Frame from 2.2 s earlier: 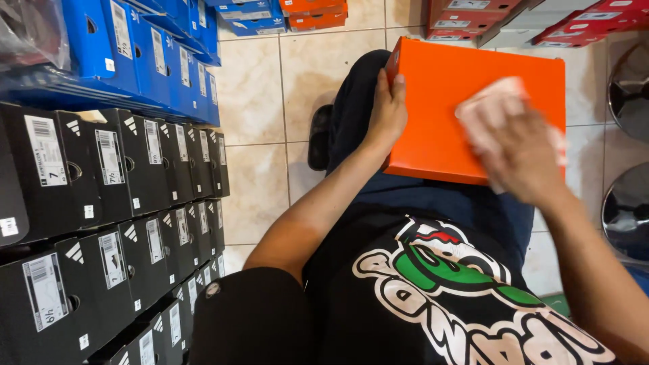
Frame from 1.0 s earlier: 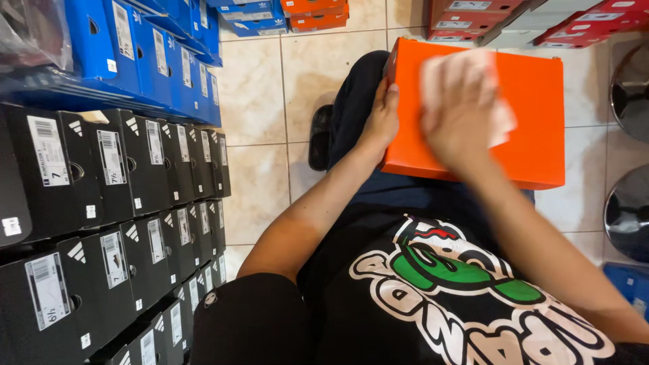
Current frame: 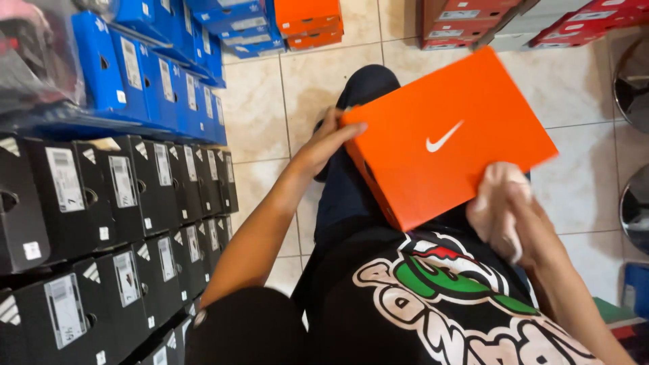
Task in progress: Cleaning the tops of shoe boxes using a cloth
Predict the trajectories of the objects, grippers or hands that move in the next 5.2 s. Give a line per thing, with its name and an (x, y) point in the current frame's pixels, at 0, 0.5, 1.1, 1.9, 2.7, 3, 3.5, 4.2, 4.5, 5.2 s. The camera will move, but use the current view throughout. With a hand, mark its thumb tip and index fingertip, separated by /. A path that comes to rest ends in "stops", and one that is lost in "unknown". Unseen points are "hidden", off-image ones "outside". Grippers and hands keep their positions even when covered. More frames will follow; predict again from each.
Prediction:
pale pink cloth: (502, 203) (512, 162) (475, 100) (445, 80) outside outside (431, 45) (401, 40) (409, 36) (499, 52)
orange Nike shoe box: (446, 137) (436, 113) outside outside outside outside outside stops
orange Nike shoe box: (307, 14) (307, 14) (307, 14) (307, 14) (307, 14) (307, 14) (307, 14) outside outside (472, 51)
left hand: (360, 127)/(353, 124) (360, 148)/(362, 132) outside outside outside outside (331, 43)/(334, 45) (317, 13)/(315, 20) (310, 8)/(310, 18) (405, 79)/(397, 73)
right hand: (515, 191)/(497, 183) (505, 156)/(500, 162) (494, 73)/(475, 78) (456, 57)/(438, 82) outside outside (429, 45)/(431, 28) (398, 45)/(400, 29) (408, 35)/(415, 10) (482, 82)/(488, 33)

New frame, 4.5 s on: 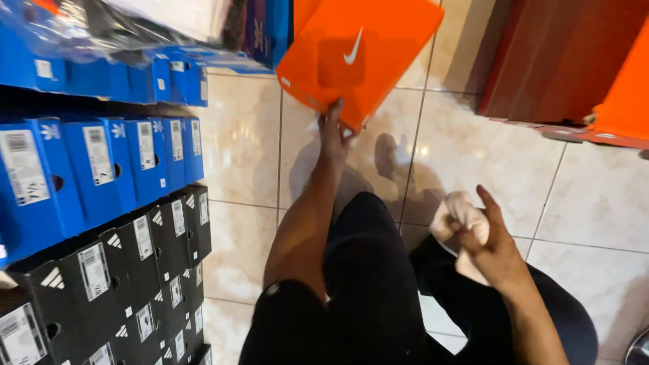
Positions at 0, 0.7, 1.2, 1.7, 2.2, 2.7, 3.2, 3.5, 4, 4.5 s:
pale pink cloth: (459, 230) outside outside (532, 358) outside outside outside outside outside outside
orange Nike shoe box: (357, 56) outside outside outside outside outside outside (556, 364) outside outside
left hand: (338, 107)/(336, 104) outside outside/(439, 351) outside/(427, 321) outside/(439, 326) outside/(432, 303) (456, 351)/(427, 291) (471, 286)/(431, 223) (475, 354)/(474, 312) outside
right hand: (459, 234)/(478, 190) outside outside (488, 358)/(514, 335) outside outside outside outside outside outside

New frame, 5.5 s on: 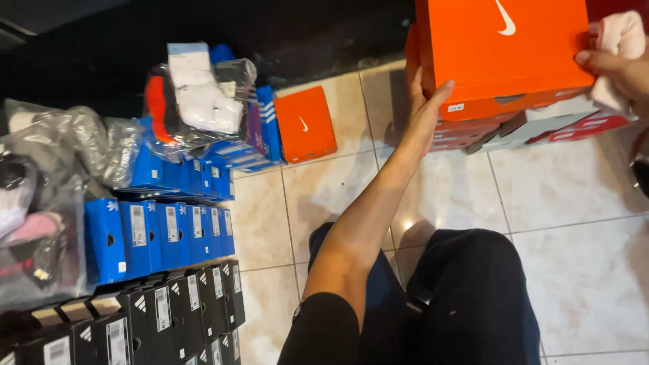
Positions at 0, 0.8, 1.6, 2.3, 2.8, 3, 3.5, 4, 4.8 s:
pale pink cloth: (619, 59) (548, 109) (454, 225) (427, 219) (379, 168) (371, 182) (376, 198) (388, 212) (416, 246)
orange Nike shoe box: (504, 46) (504, 78) stops
orange Nike shoe box: (305, 125) (305, 125) (321, 142) (328, 156) (342, 165) (342, 170) (355, 167) (427, 191) (489, 246)
left hand: (448, 86)/(426, 66) (402, 126)/(402, 131) (318, 144)/(320, 144) (327, 183)/(330, 184) (311, 194)/(304, 201) (316, 188)/(312, 196) (306, 181)/(301, 181) (277, 212)/(293, 201) (384, 252)/(368, 225)
right hand: (583, 59)/(586, 41) (514, 134)/(513, 131) (452, 203)/(441, 210) (424, 199)/(415, 203) (368, 175)/(382, 168) (357, 180)/(362, 174) (354, 189)/(369, 197) unknown

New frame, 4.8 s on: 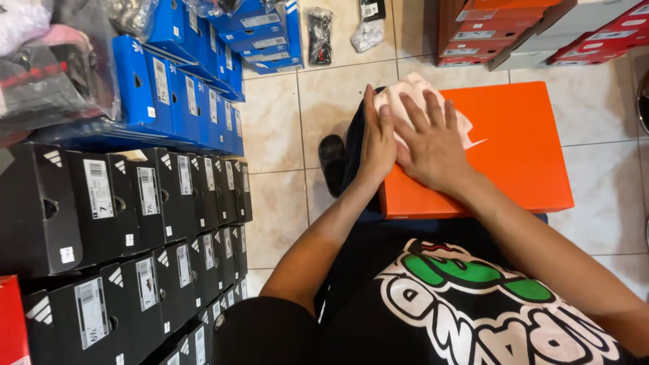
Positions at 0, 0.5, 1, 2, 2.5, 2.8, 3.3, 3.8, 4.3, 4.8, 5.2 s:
pale pink cloth: (418, 106) (486, 122) (507, 163) (529, 116) (524, 174) (569, 216) (556, 132) outside outside (486, 70) (433, 52)
orange Nike shoe box: (475, 149) (477, 153) (464, 148) (475, 146) (471, 153) (480, 169) (476, 67) outside outside outside hidden
left hand: (388, 109)/(373, 90) (393, 105)/(391, 89) (387, 100)/(392, 89) (396, 87)/(397, 83) (390, 102)/(392, 111) (398, 121)/(390, 133) (389, 109)/(384, 78) outside outside (432, 80)/(438, 81) (386, 62)/(389, 57)
right hand: (400, 147)/(393, 112) (454, 142)/(470, 104) (496, 205)/(492, 164) (486, 122)/(509, 92) (501, 203)/(515, 171) (556, 212)/(572, 206) (540, 154)/(529, 140) outside outside (503, 64)/(511, 48) (428, 46)/(431, 46)

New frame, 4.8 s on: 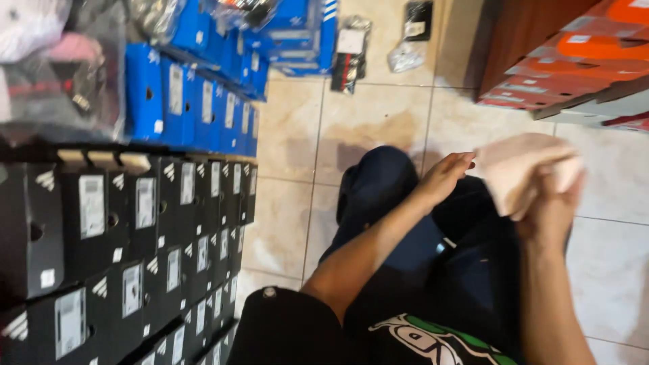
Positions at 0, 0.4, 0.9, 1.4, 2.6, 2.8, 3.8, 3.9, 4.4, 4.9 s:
pale pink cloth: (525, 170) (474, 131) (415, 127) (402, 80) (497, 267) (536, 302) (448, 246) (448, 245) (428, 196) (427, 195)
plastic pack of black socks: (350, 55) (350, 55) (350, 55) hidden (398, 187) (420, 207) (432, 193) (402, 197) (390, 219) (400, 211)
left hand: (466, 160)/(472, 158) (423, 130)/(427, 123) (357, 89)/(343, 65) unknown
right hand: (546, 172)/(559, 156) (471, 126)/(475, 124) (411, 112)/(410, 106) (408, 64)/(411, 72) (499, 257)/(497, 228) (538, 278)/(559, 217) (464, 209)/(467, 193) (472, 210)/(472, 178) (428, 247)/(411, 207) (423, 200)/(421, 176)

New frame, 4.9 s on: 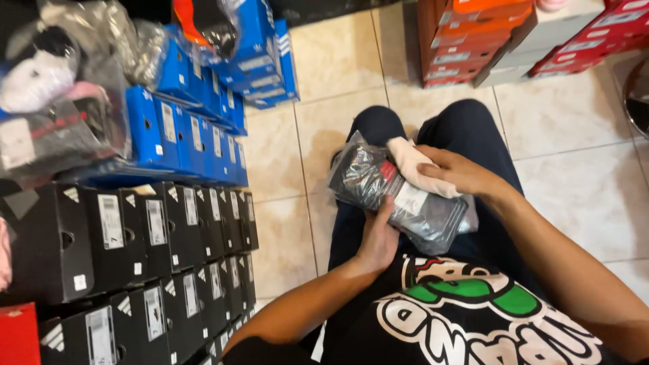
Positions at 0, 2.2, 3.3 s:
pale pink cloth: (418, 167) hidden (417, 137)
plastic pack of black socks: (398, 193) outside hidden
left hand: (395, 192)/(383, 186) outside (396, 114)/(375, 105)
right hand: (416, 172)/(406, 154) outside (430, 137)/(430, 137)

